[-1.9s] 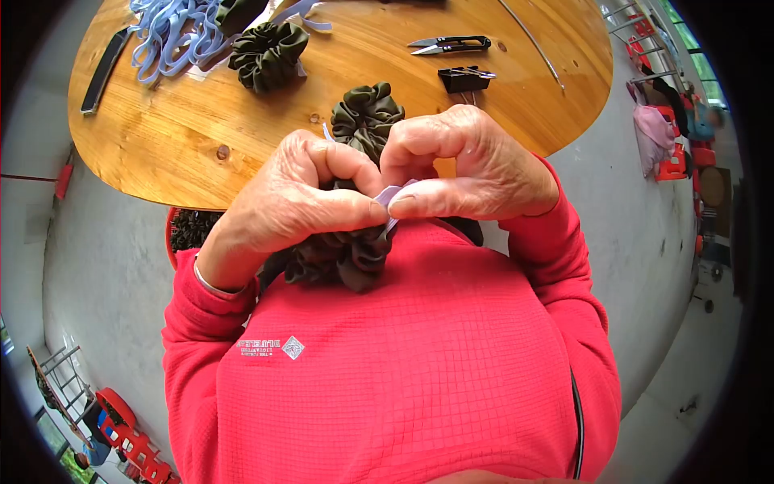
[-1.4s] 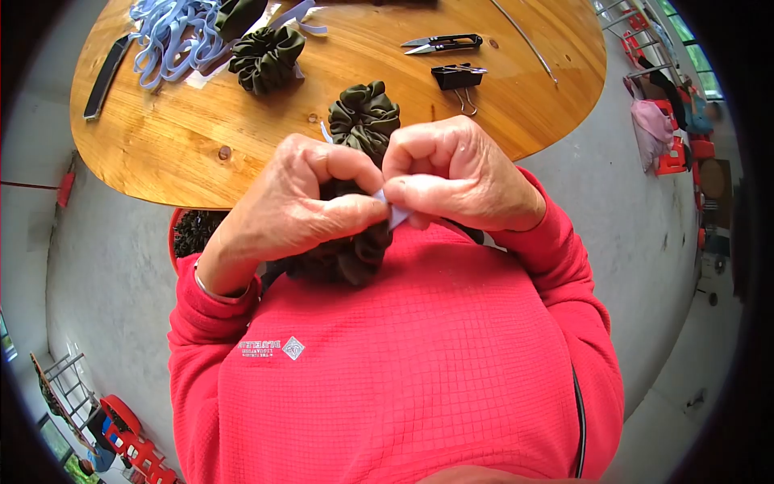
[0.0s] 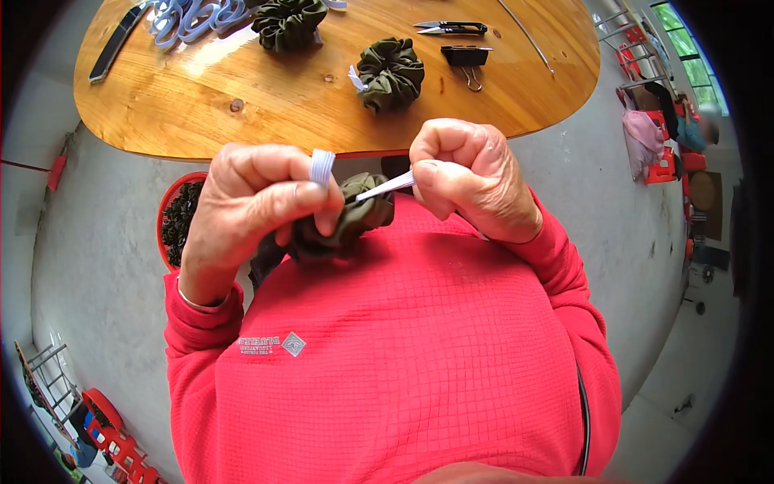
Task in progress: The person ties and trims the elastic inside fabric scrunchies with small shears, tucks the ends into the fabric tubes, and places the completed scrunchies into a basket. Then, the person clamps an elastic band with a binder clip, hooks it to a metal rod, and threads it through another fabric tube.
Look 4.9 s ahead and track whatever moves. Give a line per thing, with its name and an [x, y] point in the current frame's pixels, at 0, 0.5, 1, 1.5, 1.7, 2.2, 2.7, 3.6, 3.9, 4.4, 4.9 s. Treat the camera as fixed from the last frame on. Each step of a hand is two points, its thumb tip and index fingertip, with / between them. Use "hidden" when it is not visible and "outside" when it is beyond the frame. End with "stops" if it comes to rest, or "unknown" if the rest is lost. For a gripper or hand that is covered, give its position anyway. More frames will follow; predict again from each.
dark green fabric scrunchie: [345, 220] [377, 241] [375, 231] [373, 230] [366, 233] [383, 205] [383, 222] [379, 236] [366, 246] [340, 256] [343, 235]
left hand: [318, 191]/[331, 202] [383, 210]/[391, 216] [375, 183]/[382, 200] [375, 180]/[378, 200] [369, 180]/[381, 189] [353, 205]/[366, 190] [344, 195]/[367, 188] [352, 201]/[356, 194] [345, 214]/[334, 206] [301, 216]/[291, 215] [342, 253]/[343, 182]
right hand: [415, 172]/[420, 179] [373, 179]/[385, 175] [398, 179]/[399, 176] [398, 186]/[401, 179] [394, 207]/[401, 208] [393, 202]/[390, 178] [384, 225]/[382, 198] [388, 201]/[399, 197] [388, 215]/[390, 212] [387, 222]/[388, 222] [378, 207]/[372, 203]

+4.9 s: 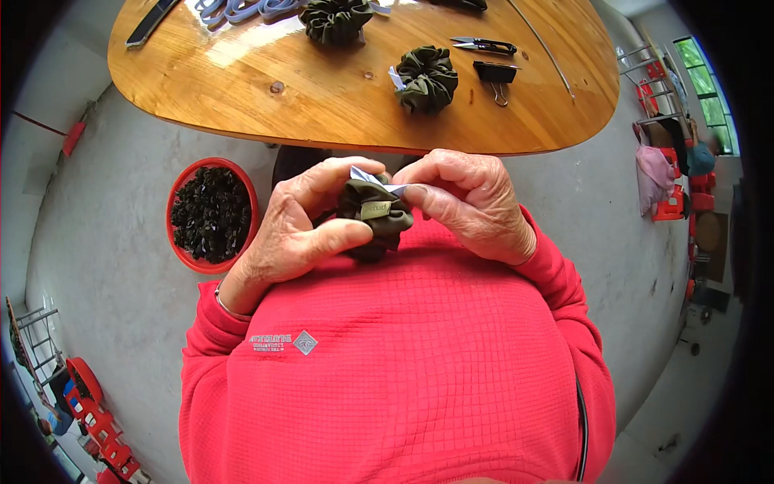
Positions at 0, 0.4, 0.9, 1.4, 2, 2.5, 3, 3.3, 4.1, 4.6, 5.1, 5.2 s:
dark green fabric scrunchie: [373, 215] [377, 213] [390, 224] [392, 231] [388, 236] [390, 231] [395, 227] [394, 223] [370, 221] [389, 204] [395, 201] [388, 199]
left hand: [370, 232]/[378, 167] [390, 243]/[384, 138] [395, 221]/[399, 176] [388, 214]/[396, 199] [378, 218]/[389, 201] [379, 212]/[389, 196] [384, 209]/[392, 195] [387, 205]/[394, 194] [354, 226]/[367, 211] [386, 201]/[391, 185] [399, 212]/[410, 179] [392, 203]/[399, 173]
right hand: [409, 193]/[403, 189] [427, 168]/[414, 151] [404, 190]/[408, 184] [408, 183]/[417, 183] [411, 193]/[419, 190] [427, 213]/[397, 183] [431, 206]/[405, 181] [427, 204]/[421, 190] [436, 216]/[441, 206] [414, 175]/[427, 172] [438, 172]/[442, 161] [448, 167]/[449, 158]

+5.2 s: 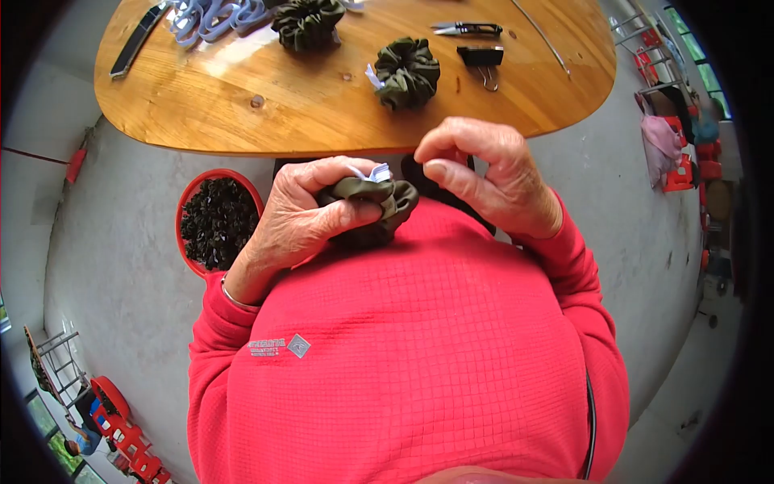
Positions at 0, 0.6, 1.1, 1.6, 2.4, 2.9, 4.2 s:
dark green fabric scrunchie: [373, 207] [305, 6] [314, 11] [269, 198] [185, 260] [197, 266] hidden
dark green fabric scrunchie: [406, 73] [402, 70] [413, 61] [318, 187] [194, 235] [209, 253] hidden
dark green fabric scrunchie: [307, 23] [305, 35] [327, 22] [284, 178] [192, 245] [204, 260] hidden
left hand: [377, 211]/[382, 178] [319, 4]/outside [321, 30]/[306, 14] [306, 230]/[296, 170] [185, 250]/[182, 235] [194, 268]/[194, 272] [200, 253]/[190, 257]
right hand: [432, 167]/[432, 158] [408, 114]/[406, 52] [415, 85]/[415, 49] [338, 202]/[313, 170] [219, 145]/[217, 91] [193, 122]/[206, 78] [230, 86]/[244, 41]

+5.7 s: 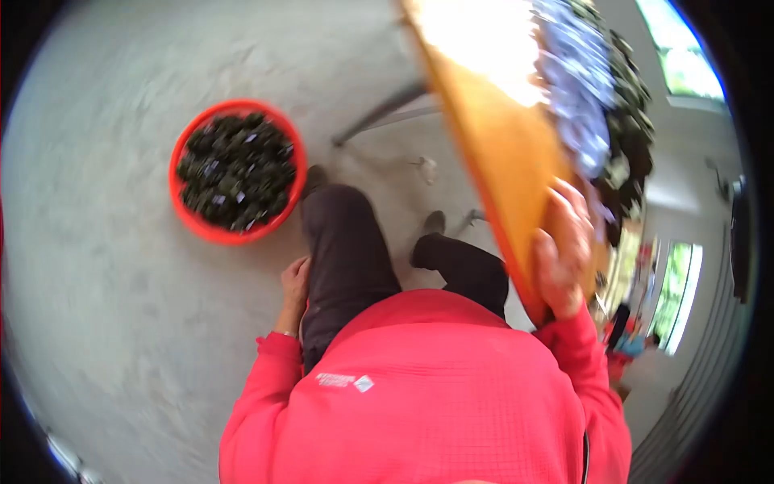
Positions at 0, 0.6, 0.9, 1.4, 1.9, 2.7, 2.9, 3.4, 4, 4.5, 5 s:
light blue elastic band: [596, 203] [596, 203] [596, 203] [600, 211] [597, 207] [617, 259] [591, 299] [571, 321] [574, 313] [565, 309] [565, 311]
left hand: [299, 263]/[303, 261] [390, 307]/[383, 293] [523, 367]/[524, 357] [622, 248]/[626, 233] [638, 231]/[638, 227] [641, 302]/[636, 302] [616, 332]/[617, 335] [598, 345]/[597, 350] [601, 340]/[600, 345] [587, 331]/[587, 333] [586, 338]/[582, 335]
right hand: [541, 234]/[553, 194] [535, 341]/[556, 325] [554, 364]/[565, 354] [590, 330]/[619, 324] [588, 324]/[614, 316] [592, 327]/[620, 322] [608, 364]/[632, 355] [593, 364]/[581, 367] [593, 360]/[582, 355] [600, 345]/[588, 354] [592, 342]/[585, 344]

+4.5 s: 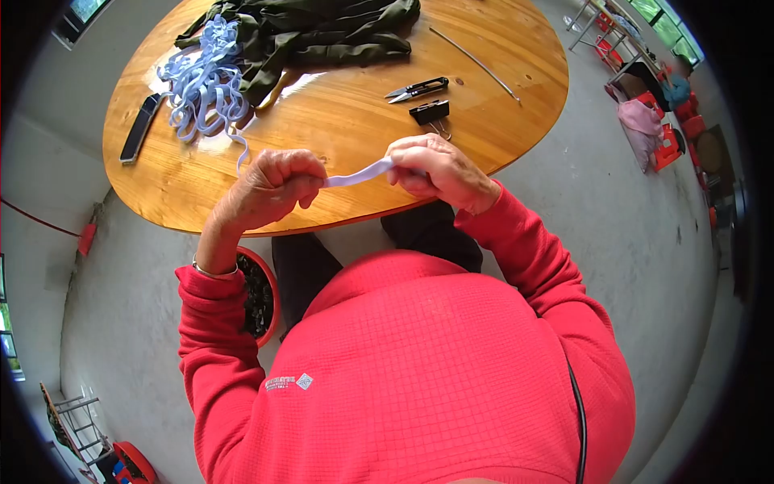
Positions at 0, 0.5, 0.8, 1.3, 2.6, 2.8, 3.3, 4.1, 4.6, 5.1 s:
light blue elastic band: [351, 179] [381, 171] [392, 158] [388, 145] [297, 126] [298, 127] [298, 128] [296, 129] [386, 144] [398, 127]
black binder clip: [429, 113] [429, 113] [429, 113] [429, 111] [387, 128] [387, 132] [429, 129] [397, 140] [436, 120] [505, 105]
left hand: [319, 184]/[324, 185] [378, 173]/[376, 176] [386, 154]/[385, 155] [382, 142]/[390, 148] [376, 128]/[381, 135] [377, 131]/[382, 137] [370, 134]/[365, 149] [377, 140]/[371, 157] [382, 157]/[373, 147] [359, 143]/[357, 135]
right hand: [396, 156]/[398, 182] [399, 164]/[397, 176] [409, 153]/[404, 149] [440, 136]/[441, 87] [410, 134]/[406, 108] [406, 146]/[410, 119] [453, 110]/[445, 120] [416, 117]/[412, 128] [463, 102]/[445, 107] [523, 95]/[517, 102]

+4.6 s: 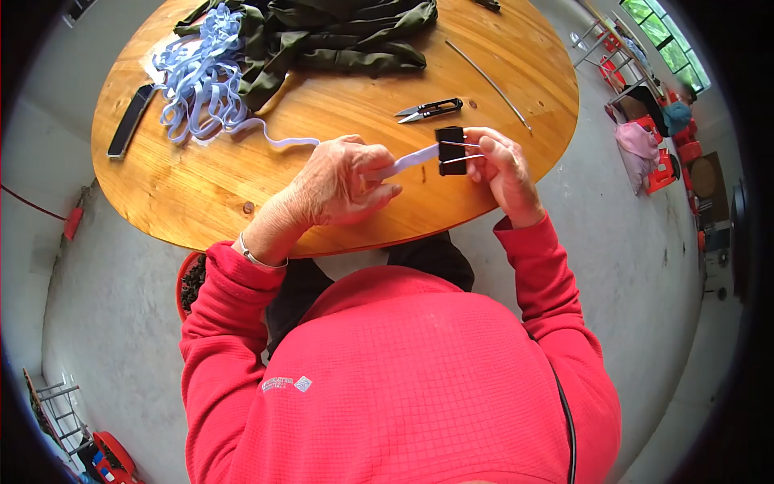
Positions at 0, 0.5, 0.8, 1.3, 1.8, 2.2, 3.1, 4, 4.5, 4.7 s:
light blue elastic band: [393, 167] [410, 148] [386, 147] [282, 149] [309, 206] [287, 240] [381, 314] [474, 190] [461, 186] [467, 189]
black binder clip: [451, 150] [520, 136] [503, 136] stops
thin metal rod with hook: [491, 82] [491, 82] [491, 82] [491, 82] [491, 82] [491, 82] [491, 82] [491, 82] [491, 82] [505, 69]
left hand: [392, 188]/[382, 175] [366, 167]/[364, 158] [353, 155]/[345, 162] [376, 170]/[366, 170] [254, 279]/[253, 279] [212, 343]/[213, 343] [300, 309]/[292, 308] [519, 92]/[520, 89] [504, 105]/[511, 108] [502, 104]/[510, 106]
right hand: [484, 137]/[462, 137] [541, 129]/[532, 133] [530, 120]/[542, 102] [408, 142]/[395, 140] [411, 147]/[401, 141] [406, 140]/[398, 134] [403, 235]/[387, 184] [525, 225]/[516, 227] stops

